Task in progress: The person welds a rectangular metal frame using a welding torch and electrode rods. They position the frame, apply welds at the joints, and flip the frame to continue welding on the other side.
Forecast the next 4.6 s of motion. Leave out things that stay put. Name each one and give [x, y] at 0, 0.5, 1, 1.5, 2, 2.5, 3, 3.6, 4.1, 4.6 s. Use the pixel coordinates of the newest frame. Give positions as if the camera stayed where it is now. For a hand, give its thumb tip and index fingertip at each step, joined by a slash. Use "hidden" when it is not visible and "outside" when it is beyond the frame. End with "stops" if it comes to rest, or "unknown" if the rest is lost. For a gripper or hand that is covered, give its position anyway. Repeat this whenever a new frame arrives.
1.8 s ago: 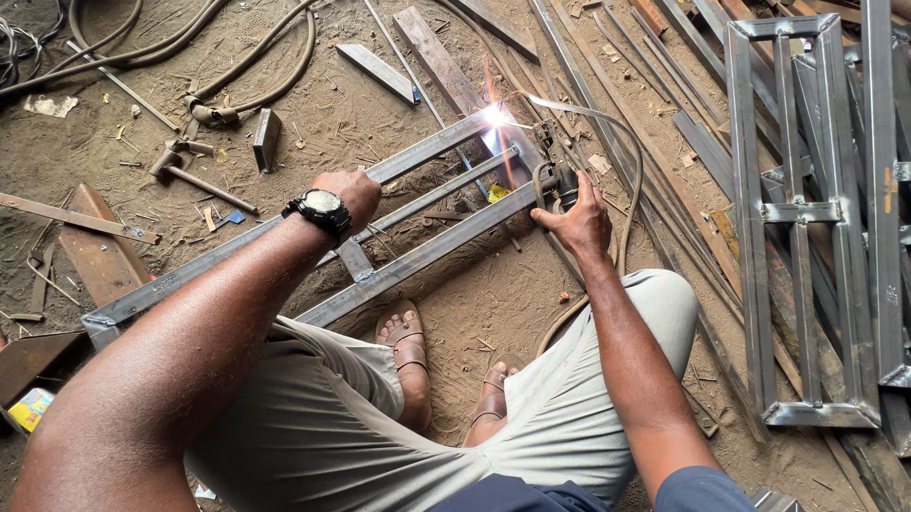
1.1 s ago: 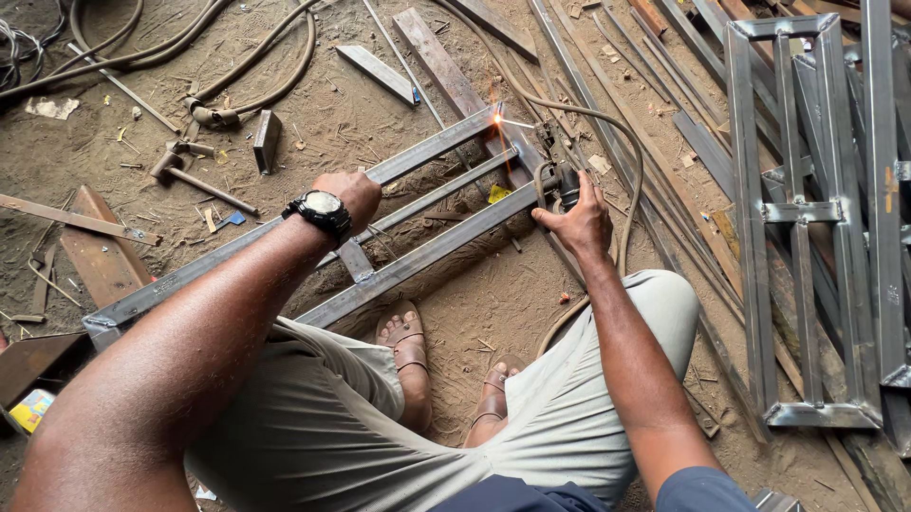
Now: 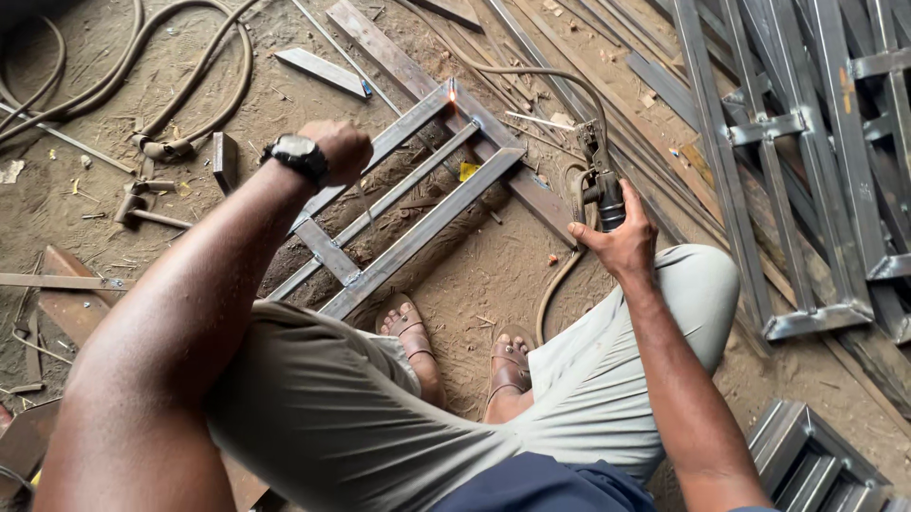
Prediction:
welding electrode holder with cable: [604, 185] [588, 195] [586, 196] [588, 197] [588, 197] [587, 197] [594, 195] [589, 198] [585, 200] [613, 193]
bunch of thin electrode rods: [367, 208] [387, 194] stops
right hand: [572, 225]/[624, 180] [568, 233]/[616, 189] [564, 237]/[612, 190] [565, 239]/[614, 191] [565, 237]/[614, 188] [565, 237]/[613, 190] [568, 234]/[620, 186] [565, 237]/[615, 190] [564, 239]/[608, 188] [596, 215]/[609, 207]

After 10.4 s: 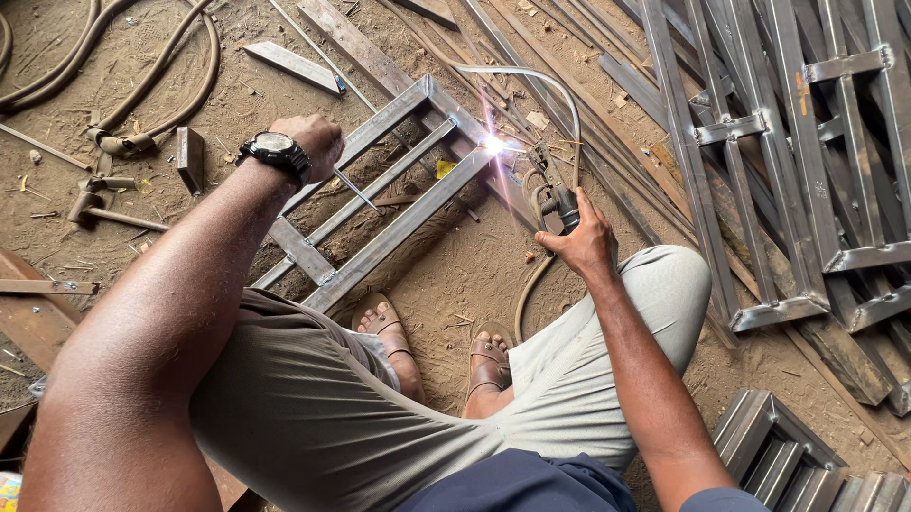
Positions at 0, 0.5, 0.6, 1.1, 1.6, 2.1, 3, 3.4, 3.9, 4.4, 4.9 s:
welding electrode holder with cable: [559, 199] [559, 198] [559, 199] [563, 197] [563, 197] [562, 197] [563, 197] [565, 198] [615, 153] [687, 158] [585, 235]
bunch of thin electrode rods: [354, 188] [354, 188] [354, 188] [354, 189] [354, 190] [353, 189] [354, 188] [355, 189] [358, 197] [307, 243] [302, 220]
left hand: [336, 145]/[321, 159] [339, 145]/[323, 159] [337, 147]/[323, 160] [326, 157]/[316, 163] [326, 155]/[315, 162] [334, 152]/[321, 160] [335, 146]/[319, 162] [330, 151]/[315, 162] [328, 162]/[319, 168] [294, 195]/[289, 203] [259, 224]/[253, 220]
right hand: [541, 239]/[582, 189] [541, 238]/[583, 188] [541, 238]/[583, 189] [543, 236]/[588, 190] [542, 235]/[586, 189] [542, 236]/[586, 189] [541, 235]/[586, 189] [541, 235]/[586, 187] [581, 187]/[614, 173] [686, 189]/[709, 178] [575, 252]/[597, 244]

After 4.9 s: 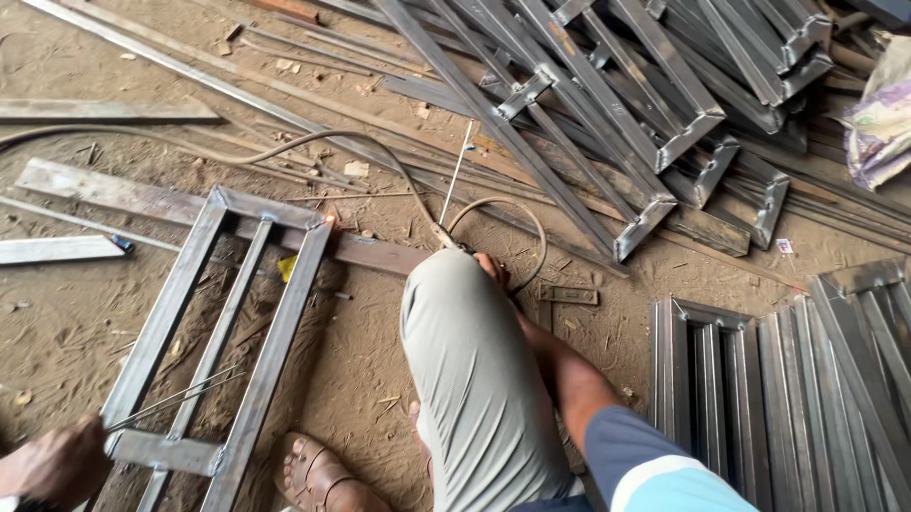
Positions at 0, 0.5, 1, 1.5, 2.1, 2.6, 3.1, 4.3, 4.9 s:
rectangular steel tube frame: [168, 452] [168, 452] [168, 452] [168, 452] [181, 435] [193, 420] [191, 430] [107, 451] [90, 427]
welding electrode holder with cable: [458, 249] [447, 246] hidden hidden hidden hidden hidden hidden [436, 259]
bunch of thin electrode rods: [164, 402] [116, 358] [126, 289] [71, 349] [280, 346] [312, 314] [298, 342] [181, 314] [240, 330]
left hand: [109, 443]/[100, 443] [76, 442]/[66, 442] [31, 358]/[35, 361] outside outside outside outside outside outside
right hand: [458, 269]/[474, 250] [429, 249]/[438, 234] [234, 271]/[174, 212] [138, 330]/[142, 320] [286, 367]/[241, 354] [317, 345]/[268, 329] [296, 364]/[256, 360] [168, 314]/[167, 309] [234, 334]/[219, 317]

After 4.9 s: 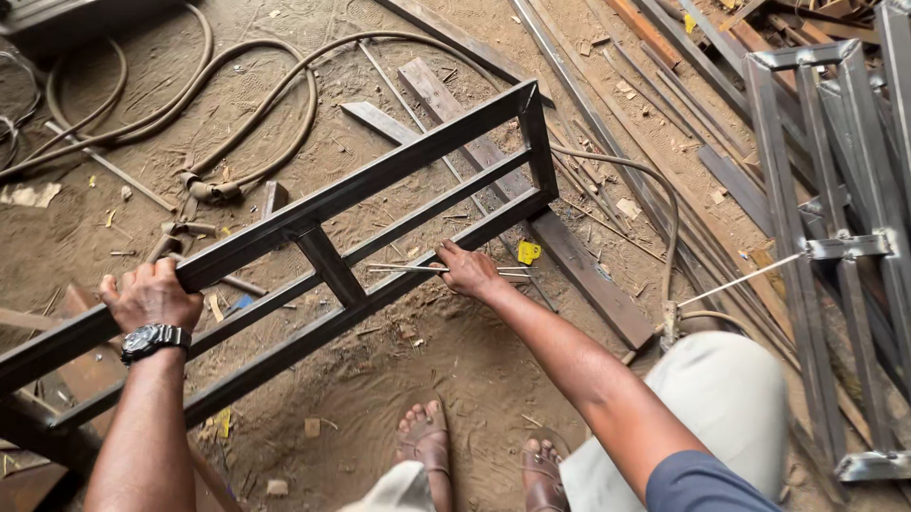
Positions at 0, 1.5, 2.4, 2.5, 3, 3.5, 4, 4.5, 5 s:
rectangular steel tube frame: [329, 266] [362, 315] stops
welding electrode holder with cable: [670, 330] [670, 330] [670, 330] [670, 330] [670, 330] [696, 308] [719, 288] [694, 164] [595, 181]
bunch of thin electrode rods: [446, 269] [482, 283] [417, 316] [425, 324] [255, 354] [117, 384] [134, 333] [255, 270] [251, 311]
left hand: [189, 289]/[171, 266] [253, 351]/[250, 335] [429, 324]/[437, 323] [420, 315]/[434, 318] [262, 343]/[274, 343] [129, 379]/[142, 381] [150, 373]/[138, 385] [260, 300]/[262, 299] [269, 328]/[268, 318]
right hand: [442, 269]/[438, 248] [468, 305]/[467, 289] [443, 321]/[434, 311] [434, 331]/[421, 315] [697, 266]/[699, 260] [674, 374]/[691, 370] [702, 330]/[733, 316] [697, 180]/[695, 136] [583, 199]/[612, 165]

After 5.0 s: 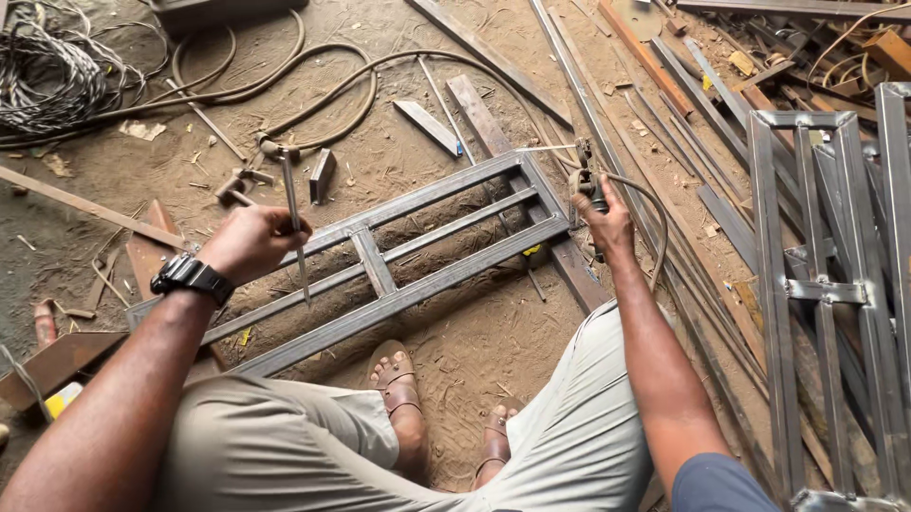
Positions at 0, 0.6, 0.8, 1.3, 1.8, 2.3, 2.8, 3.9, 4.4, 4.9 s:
welding electrode holder with cable: [589, 183] [570, 186] [567, 185] [564, 183] [564, 181] [568, 183] [568, 184] [579, 180] [570, 182] [566, 184]
bunch of thin electrode rods: [295, 223] [306, 232] [297, 237] [292, 240] [293, 238] [293, 238] [292, 242] [246, 215] [275, 231] [277, 240]
left hand: [305, 238]/[305, 234] [317, 254]/[322, 248] [308, 258]/[312, 252] [302, 262]/[306, 255] [305, 257]/[308, 252] [303, 257]/[306, 251] [301, 257]/[303, 251] [252, 229]/[254, 231] [270, 255]/[276, 251] [277, 260]/[282, 253]
right hand: [579, 201]/[611, 179] [549, 222]/[590, 173] [545, 222]/[584, 173] [540, 218]/[583, 169] [540, 218]/[583, 170] [543, 214]/[590, 173] [547, 219]/[590, 178] [557, 211]/[603, 169] [546, 215]/[593, 166] [545, 215]/[591, 166]

